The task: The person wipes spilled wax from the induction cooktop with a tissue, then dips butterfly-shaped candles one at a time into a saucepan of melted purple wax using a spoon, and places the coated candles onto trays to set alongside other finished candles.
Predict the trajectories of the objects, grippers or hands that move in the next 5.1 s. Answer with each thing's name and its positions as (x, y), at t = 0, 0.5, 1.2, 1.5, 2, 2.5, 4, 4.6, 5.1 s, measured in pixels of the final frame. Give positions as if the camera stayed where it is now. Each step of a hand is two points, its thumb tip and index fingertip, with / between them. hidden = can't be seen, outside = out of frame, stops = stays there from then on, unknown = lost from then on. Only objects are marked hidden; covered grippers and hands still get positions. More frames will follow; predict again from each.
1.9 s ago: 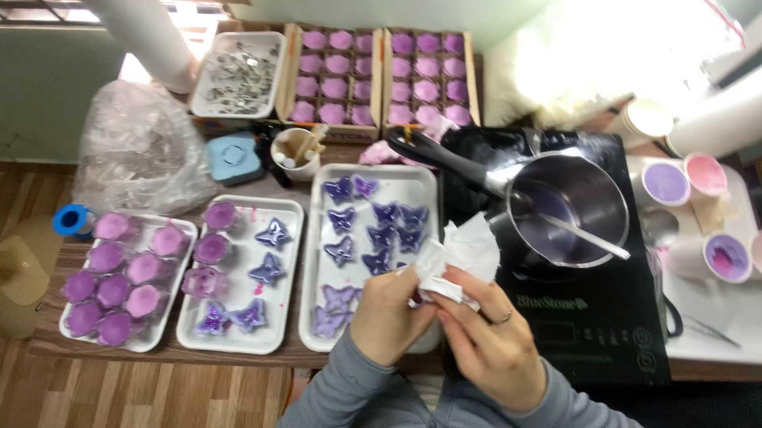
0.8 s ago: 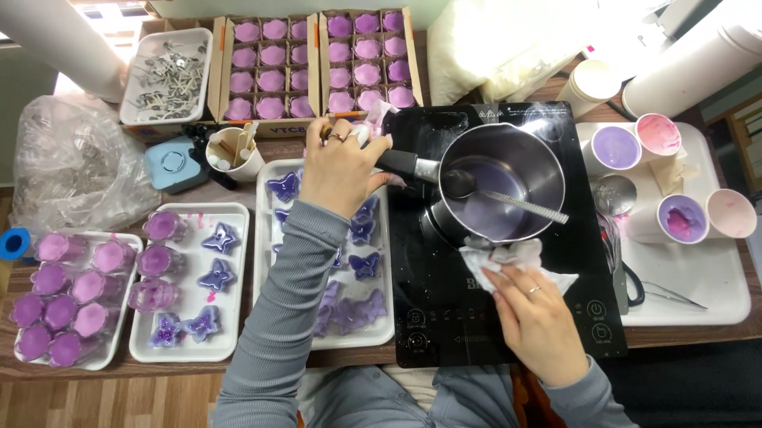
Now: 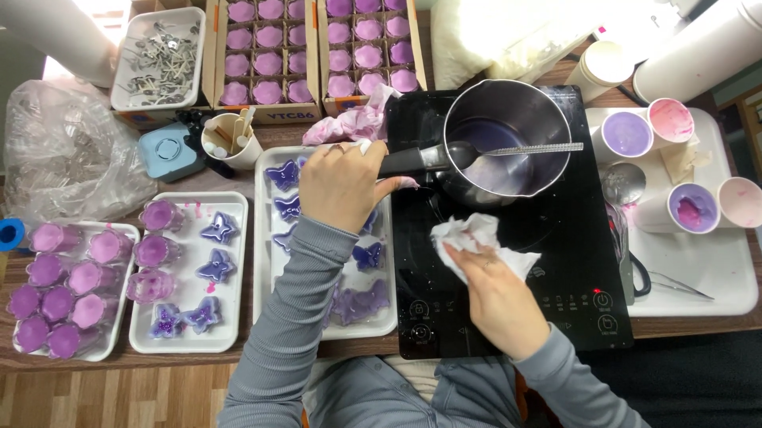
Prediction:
white tissue: (479, 247) (532, 247) (493, 190) (465, 234) (530, 206) (552, 222) (510, 156) (551, 158) (468, 250)
black-handled steel saucepan with spoon: (505, 143) (508, 142) (525, 92) (509, 85) (494, 93) (489, 90) (490, 70) (478, 61) (467, 54)
left hand: (412, 184)/(372, 164) (418, 189)/(373, 171) (425, 163)/(369, 135) (415, 158)/(354, 140) (403, 166)/(342, 157) (401, 164)/(337, 154) (399, 153)/(333, 138) (391, 145)/(328, 123) (384, 139)/(328, 115)
right hand: (474, 276)/(450, 243) (532, 268)/(517, 248) (472, 220)/(475, 180) (455, 287)/(444, 235) (547, 227)/(539, 202) (576, 210)/(577, 202) (527, 167)/(497, 147) (541, 200)/(538, 170) (480, 301)/(457, 262)

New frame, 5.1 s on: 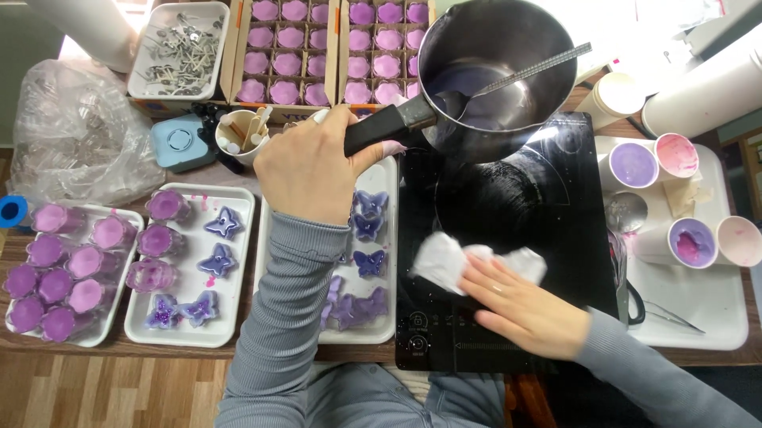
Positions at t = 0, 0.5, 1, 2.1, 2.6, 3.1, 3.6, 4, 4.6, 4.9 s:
white tissue: (474, 264) (536, 172) (479, 281) (451, 274) (555, 171) (527, 235) (462, 183) (539, 220) (493, 271) (561, 252)
black-handled steel saucepan with spoon: (495, 71) (497, 70) (496, 77) (498, 84) (502, 83) (504, 80) (509, 74) (504, 79) (516, 115) (516, 145)
left hand: (405, 148)/(351, 119) (405, 147)/(344, 123) (408, 150)/(351, 120) (411, 156)/(348, 138) (413, 156)/(354, 130) (414, 155)/(357, 125) (417, 150)/(365, 121) (417, 156)/(356, 131) (432, 177)/(375, 163) (432, 196)/(387, 171)
right hand: (482, 316)/(461, 275) (487, 186)/(486, 171) (494, 321)/(467, 295) (454, 323)/(433, 290) (523, 193)/(524, 167) (531, 286)/(523, 252) (457, 217)/(451, 205) (541, 262)/(531, 231) (523, 292)/(502, 277) (579, 278)/(567, 237)

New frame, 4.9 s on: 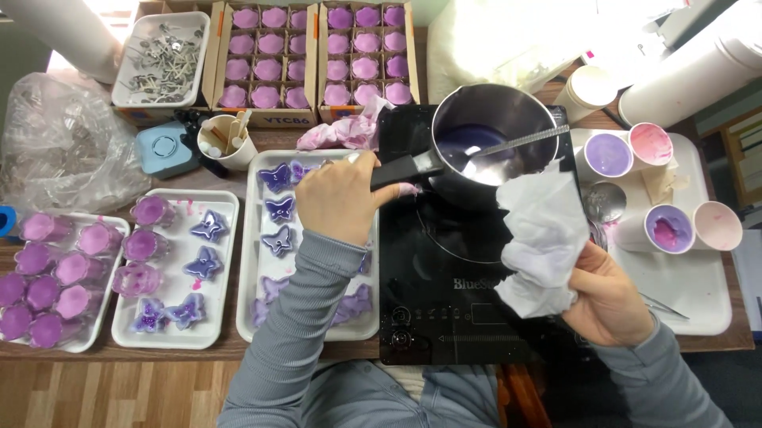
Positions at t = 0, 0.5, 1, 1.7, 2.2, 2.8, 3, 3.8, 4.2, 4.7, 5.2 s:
white tissue: (542, 241) (542, 244) (601, 242) (505, 259) (482, 269) (496, 247) (474, 245) (485, 287) (462, 262) (467, 304) (434, 295)
black-handled steel saucepan with spoon: (493, 139) (490, 151) (485, 160) (492, 169) stops
left hand: (414, 190)/(370, 168) (410, 201)/(368, 180) (408, 211)/(359, 197) (462, 293)/(457, 279) (425, 266)/(429, 268) (413, 261)/(413, 225) (427, 260)/(422, 227) (372, 248)/(359, 222) (434, 302)/(424, 266) (370, 251)/(363, 236) (473, 332)/(478, 284)
right hand: (560, 265)/(547, 227) (559, 267)/(546, 235) (592, 275)/(587, 231) (509, 285)/(507, 256) (534, 281)/(511, 236) (524, 261)/(541, 234) (506, 275)/(516, 253) (568, 261)/(616, 192) (506, 315)/(600, 243) (526, 284)/(521, 267) (495, 322)/(484, 306)

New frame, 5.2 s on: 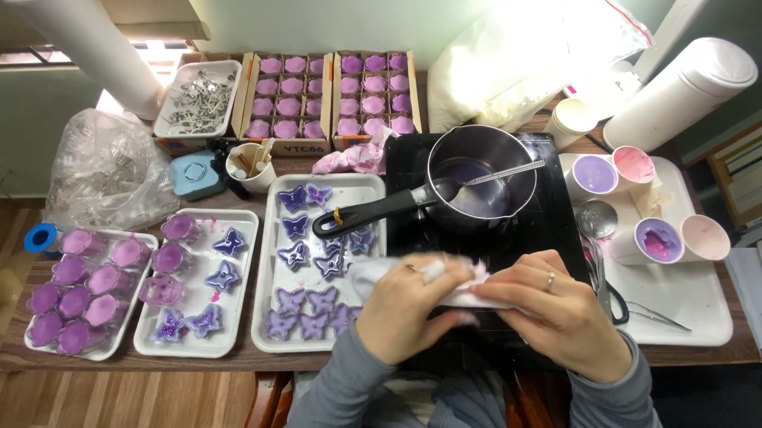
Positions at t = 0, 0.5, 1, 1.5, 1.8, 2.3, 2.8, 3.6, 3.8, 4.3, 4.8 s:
white tissue: (435, 283) (468, 266) (489, 293) (513, 305) (644, 219) (541, 248) (521, 184) (511, 176) (451, 189) (458, 270) (496, 162)
black-handled steel saucepan with spoon: (480, 176) (480, 176) (480, 176) (480, 176) (480, 176) (477, 164) (464, 102) (452, 77) (447, 72) (441, 75) (440, 68)
left hand: (470, 318)/(472, 270) (449, 255)/(454, 228) (442, 271)/(443, 225) (475, 285)/(464, 265) (395, 201)/(378, 175) (388, 211)/(384, 223) (387, 193)/(383, 212) (381, 178)/(388, 189) (377, 177)/(388, 177) (374, 175)/(382, 185) (373, 174)/(385, 179)
right hand: (489, 307)/(478, 289) (443, 355)/(433, 321) (511, 292)/(517, 279) (557, 295)/(538, 275) (665, 239)/(691, 203) (516, 277)/(518, 234) (491, 196)/(496, 165) (484, 192)/(486, 160) (436, 208)/(429, 187) (450, 307)/(431, 261) (470, 188)/(469, 162)

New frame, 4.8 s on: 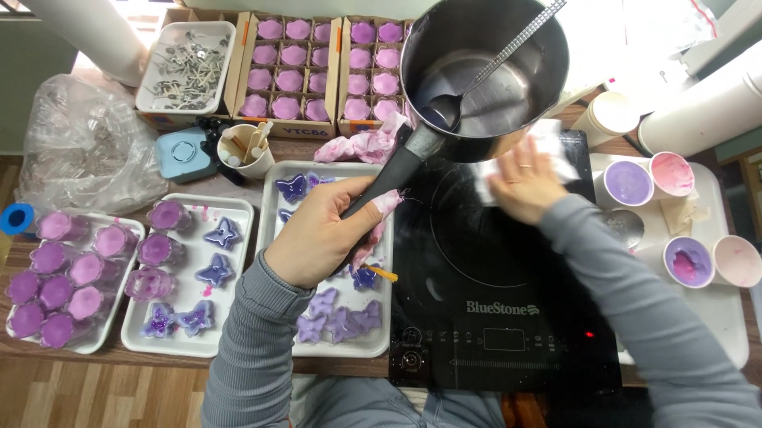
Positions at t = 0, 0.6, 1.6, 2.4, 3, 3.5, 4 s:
white tissue: (524, 163) (505, 279) (554, 227) (510, 264) (576, 272) (556, 273) (543, 286)
black-handled steel saucepan with spoon: (483, 71) (481, 73) (484, 72) (495, 105) (500, 155) (511, 184) (514, 192)
left hand: (393, 202)/(405, 203) (392, 201)/(404, 200) (398, 199)/(409, 203) (408, 218)/(400, 239) (419, 246)/(420, 260) (427, 267)/(421, 280) (415, 263)/(399, 218)
right hand: (492, 190)/(492, 160) (494, 325)/(473, 277) (532, 259)/(525, 221) (499, 300)/(489, 255) (630, 275)/(583, 248) (556, 323)/(575, 265) (607, 295)/(555, 258)

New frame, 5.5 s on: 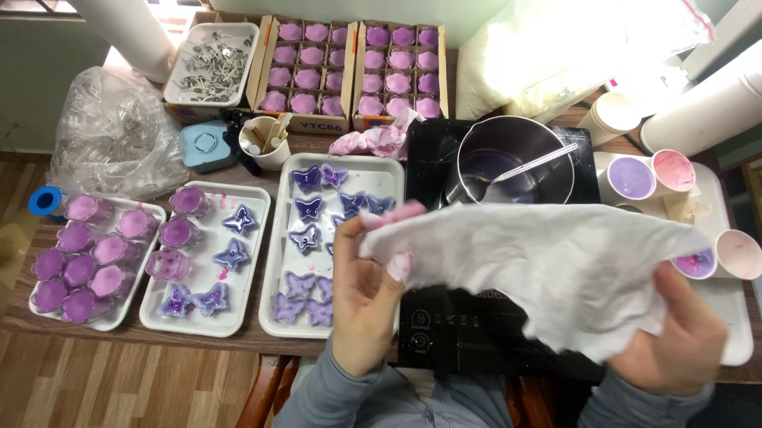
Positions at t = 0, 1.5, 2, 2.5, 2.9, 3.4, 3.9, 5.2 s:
white tissue: (542, 264) (653, 250) (557, 259) (555, 214) (465, 232) (530, 175) (470, 246) (493, 195)
black-handled steel saucepan with spoon: (513, 168) (513, 168) (512, 169) (518, 135) (496, 83) (474, 82) (477, 80) (550, 94)
left hand: (405, 257)/(398, 231) (435, 261)/(425, 215) (411, 222)/(434, 227) (431, 243)/(450, 216) (409, 218)/(432, 192) (391, 217)/(414, 187) (392, 214)/(415, 184) (421, 229)/(457, 193)
right hand: (663, 265)/(618, 225) (665, 260)/(670, 219) (541, 281)/(554, 236) (522, 227)/(534, 189) (447, 260)/(438, 216) (500, 193)/(508, 154) (460, 265)/(443, 232) (547, 154)/(513, 143)

